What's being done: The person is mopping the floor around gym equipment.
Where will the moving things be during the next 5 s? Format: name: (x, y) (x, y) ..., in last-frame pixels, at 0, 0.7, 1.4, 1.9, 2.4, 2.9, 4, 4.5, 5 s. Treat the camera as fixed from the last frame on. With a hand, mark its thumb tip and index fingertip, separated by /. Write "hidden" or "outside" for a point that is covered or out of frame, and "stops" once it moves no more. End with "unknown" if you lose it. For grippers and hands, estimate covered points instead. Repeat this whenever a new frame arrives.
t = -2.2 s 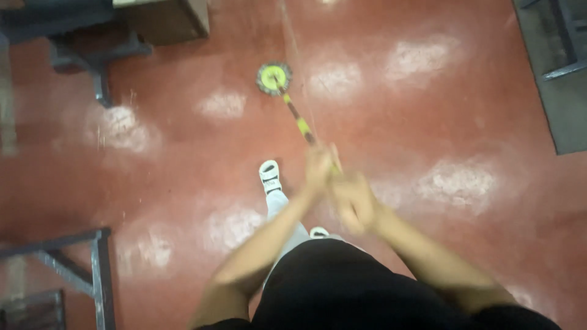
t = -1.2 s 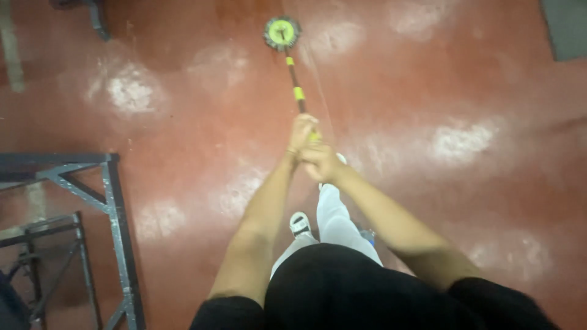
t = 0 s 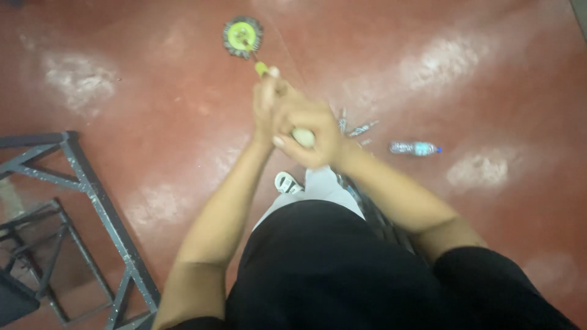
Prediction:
spin mop with lime-green round head: (262, 71) (218, 37) (205, 5) outside outside outside outside outside outside
left hand: (276, 74)/(279, 100) (236, 65)/(246, 78) (251, 33)/(252, 38) (248, 2)/(254, 7) (232, 8)/(236, 13) outside outside outside (173, 4)/(166, 6)
right hand: (276, 137)/(290, 137) (225, 100)/(236, 104) (235, 55)/(247, 60) (245, 1)/(251, 9) outside outside outside outside (149, 0)/(159, 2)

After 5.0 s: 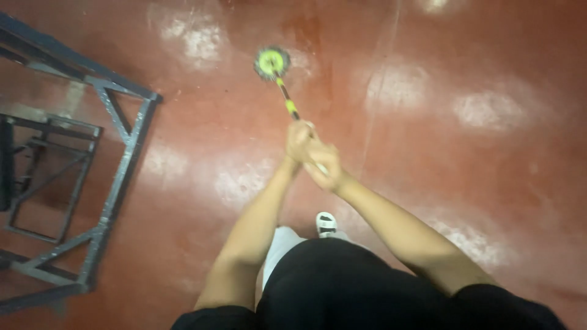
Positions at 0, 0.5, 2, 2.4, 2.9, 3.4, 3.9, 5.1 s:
spin mop with lime-green round head: (291, 106) (240, 89) (142, 33) outside outside (154, 51) (160, 106) outside
left hand: (317, 138)/(311, 136) (272, 112)/(270, 113) (188, 62)/(184, 63) (154, 1)/(164, 15) (164, 10)/(168, 19) (200, 92)/(196, 104) (197, 155)/(198, 154) (231, 28)/(228, 37)
right hand: (308, 164)/(314, 168) (245, 138)/(252, 142) (156, 82)/(164, 83) (141, 20)/(144, 18) (143, 17)/(145, 15) (160, 115)/(166, 113) (145, 182)/(147, 181) (193, 27)/(197, 29)

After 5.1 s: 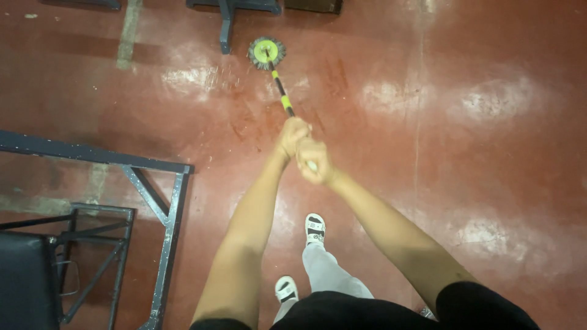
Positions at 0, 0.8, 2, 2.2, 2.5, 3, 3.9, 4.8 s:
spin mop with lime-green round head: (285, 102) (231, 182) (197, 155) (186, 142) (190, 153) (110, 80) (144, 115) (273, 212)
left hand: (310, 131)/(304, 137) (266, 202)/(263, 202) (246, 159)/(245, 163) (232, 141)/(238, 149) (245, 165)/(246, 175) (154, 69)/(163, 87) (187, 119)/(189, 122) (314, 201)/(306, 213)
right hand: (301, 164)/(307, 165) (244, 259)/(249, 259) (242, 198)/(250, 196) (241, 165)/(234, 167) (255, 183)/(253, 176) (168, 86)/(167, 78) (197, 135)/(192, 140) (352, 263)/(335, 239)

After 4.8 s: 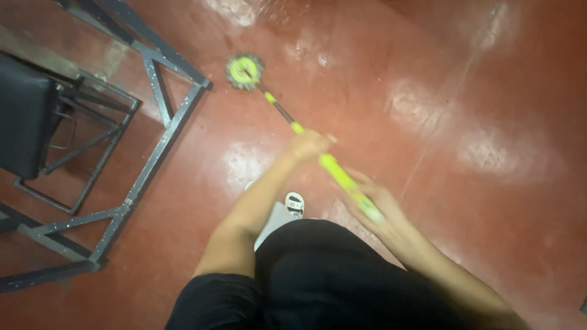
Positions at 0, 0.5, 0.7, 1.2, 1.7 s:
spin mop with lime-green round head: (297, 128) (296, 129) (286, 106) (276, 56) outside
left hand: (334, 137)/(319, 149) (338, 178)/(333, 181) (320, 150)/(316, 157) (331, 103)/(336, 106) (295, 8)/(299, 5)
right hand: (355, 188)/(345, 169) (340, 187)/(335, 177) (319, 156)/(317, 142) (331, 99)/(324, 91) (291, 1)/(286, 2)

